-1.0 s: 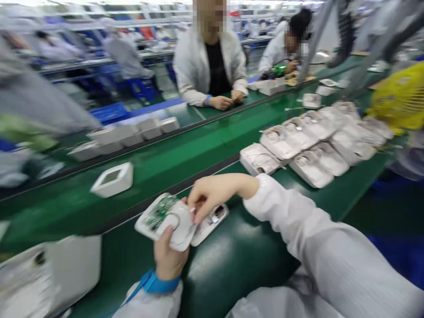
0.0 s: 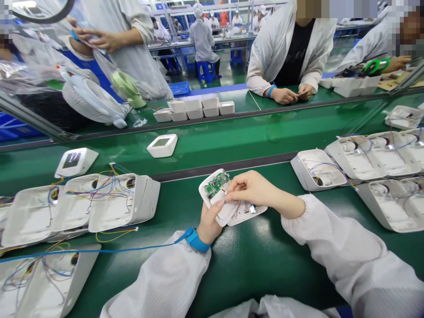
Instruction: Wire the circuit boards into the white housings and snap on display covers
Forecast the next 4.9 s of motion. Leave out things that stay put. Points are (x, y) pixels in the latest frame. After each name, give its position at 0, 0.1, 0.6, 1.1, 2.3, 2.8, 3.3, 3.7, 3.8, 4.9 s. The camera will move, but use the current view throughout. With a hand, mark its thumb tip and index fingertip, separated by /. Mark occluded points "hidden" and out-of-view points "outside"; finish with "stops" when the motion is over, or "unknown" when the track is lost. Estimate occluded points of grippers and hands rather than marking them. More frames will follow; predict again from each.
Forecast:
left hand: (221, 200)/(225, 184) (222, 201)/(224, 185) (224, 202)/(224, 186) (225, 201)/(225, 187) (223, 200)/(226, 186) (224, 204)/(228, 182) (224, 200)/(231, 187) (224, 199)/(231, 189) (224, 199)/(231, 189) (223, 201)/(232, 193)
right hand: (225, 199)/(229, 198) (226, 195)/(229, 194) (226, 192)/(230, 195) (228, 190)/(232, 192) (229, 189)/(227, 190) (228, 192)/(232, 190) (227, 188)/(228, 190) (227, 188)/(227, 191) (227, 188)/(227, 191) (227, 186)/(226, 173)

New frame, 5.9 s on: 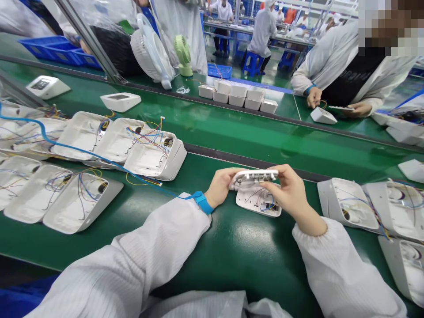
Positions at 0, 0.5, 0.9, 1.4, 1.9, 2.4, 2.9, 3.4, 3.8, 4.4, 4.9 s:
white display cover with circuit board: (254, 177) (250, 177) (244, 172) (243, 174) (245, 174) (246, 175) (246, 176) (249, 177) (252, 179) (250, 176) (250, 175)
left hand: (228, 174)/(247, 175) (256, 200)/(251, 160) (248, 194)/(246, 160) (244, 195)/(246, 163) (246, 195)/(248, 164) (246, 194)/(250, 166) (247, 196)/(253, 170) (250, 199)/(255, 169) (253, 201)/(261, 171) (252, 197)/(254, 165) (252, 196)/(254, 166)
right hand: (261, 182)/(266, 175) (254, 188)/(249, 185) (252, 185)/(252, 186) (253, 189)/(254, 188) (251, 183)/(248, 183) (252, 182)/(248, 181) (252, 184)/(248, 185) (252, 185)/(248, 187) (252, 184)/(251, 189) (262, 187)/(259, 185) (258, 195)/(254, 190)

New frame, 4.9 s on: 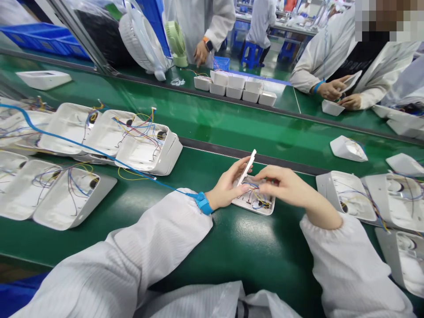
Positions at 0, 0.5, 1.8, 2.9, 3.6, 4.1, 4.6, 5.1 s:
white display cover with circuit board: (246, 169) (247, 170) (255, 194) (255, 188) (257, 188) (258, 185) (255, 184) (254, 182)
white wired housing: (254, 198) (254, 198) (256, 201) (254, 193) (259, 180) (259, 177) (256, 180) (256, 180)
left hand: (249, 190)/(251, 159) (250, 190)/(252, 159) (248, 215)/(267, 186) (251, 174)/(254, 174) (254, 190)/(255, 174) (254, 188)/(255, 172) (247, 174)/(253, 168) (247, 173)/(252, 165)
right hand: (255, 189)/(251, 184) (253, 187)/(248, 190) (262, 168)/(257, 167) (259, 166)/(257, 162) (261, 173)/(262, 172) (262, 171)/(261, 166) (262, 166)/(259, 164) (261, 166)/(259, 163)

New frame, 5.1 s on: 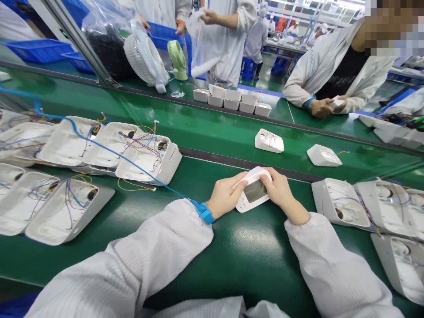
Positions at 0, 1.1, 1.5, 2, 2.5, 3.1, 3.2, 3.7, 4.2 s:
white display cover with circuit board: (253, 191) (250, 178) (251, 182) (251, 187) (269, 189) (279, 167) (276, 167) (265, 129) (265, 129)
white wired housing: (254, 188) (252, 181) (251, 175) (251, 181) (268, 182) (277, 171) (274, 171) (263, 134) (263, 134)
white wired housing: (269, 140) (269, 140) (269, 140) (269, 140) (269, 140) (269, 140) (269, 140) (269, 140) (214, 126)
white wired housing: (324, 156) (324, 156) (324, 156) (324, 156) (324, 156) (324, 156) (324, 156) (324, 156) (324, 142)
left hand: (245, 182)/(251, 173) (235, 170)/(240, 166) (245, 181)/(236, 158) (252, 192)/(242, 173) (249, 184)/(239, 169) (247, 180)/(242, 163) (249, 182)/(244, 166) (247, 180)/(244, 175) (223, 142)/(212, 132)
right hand: (259, 174)/(257, 171) (278, 166)/(255, 168) (252, 185)/(255, 170) (249, 189)/(247, 175) (248, 187)/(248, 173) (269, 164)/(271, 165) (269, 163)/(268, 167) (269, 159)/(269, 147) (273, 158)/(272, 153)

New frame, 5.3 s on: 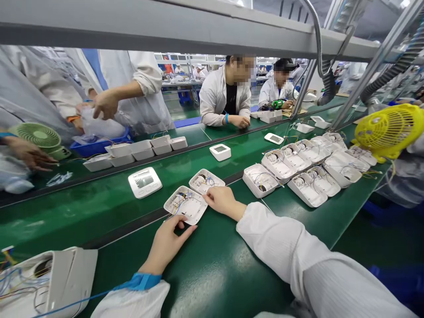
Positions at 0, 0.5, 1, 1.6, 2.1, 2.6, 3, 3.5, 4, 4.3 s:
white wired housing: (185, 205) (191, 207) (185, 214) (180, 216) (180, 216) (153, 213) (145, 217) (176, 205) (187, 206) (200, 201)
white wired housing: (206, 184) (207, 185) (214, 192) (246, 169) (252, 170) (230, 191) (220, 206) (209, 208) (210, 223) (210, 223)
left hand: (194, 226)/(187, 223) (197, 228)/(191, 222) (176, 222)/(177, 229) (180, 220)/(176, 231) (180, 221)/(178, 231) (163, 216)/(167, 217) (154, 216)/(157, 211) (174, 220)/(175, 221) (201, 228)/(202, 222) (209, 237)/(210, 220)
right hand: (205, 196)/(208, 196) (200, 198)/(206, 198) (210, 208)/(216, 205) (251, 176)/(260, 182) (267, 166)/(261, 168) (237, 194)/(244, 199) (226, 211)/(235, 217) (205, 226)/(206, 221) (211, 223)/(204, 217) (222, 214)/(217, 217)

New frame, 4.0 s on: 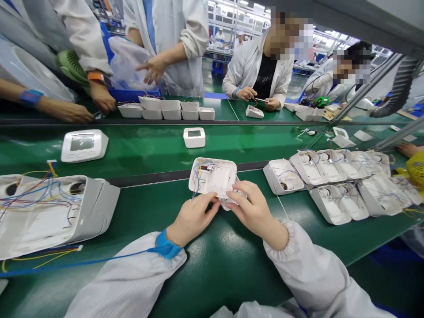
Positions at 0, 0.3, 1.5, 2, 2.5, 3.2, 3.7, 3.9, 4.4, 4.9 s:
white wired housing: (213, 178) (228, 177) (288, 169) (291, 171) stops
white wired housing: (229, 200) (229, 200) (229, 188) (224, 195) (214, 209) stops
left hand: (216, 203)/(218, 197) (222, 214)/(230, 199) (219, 203)/(221, 192) (213, 199)/(212, 195) (208, 201)/(214, 186) (208, 194)/(213, 186) (208, 194)/(213, 187) stops
right hand: (230, 202)/(226, 194) (243, 197)/(238, 199) (283, 180)/(289, 185) (247, 184)/(242, 184) (220, 176)/(219, 178) (216, 176)/(212, 188) stops

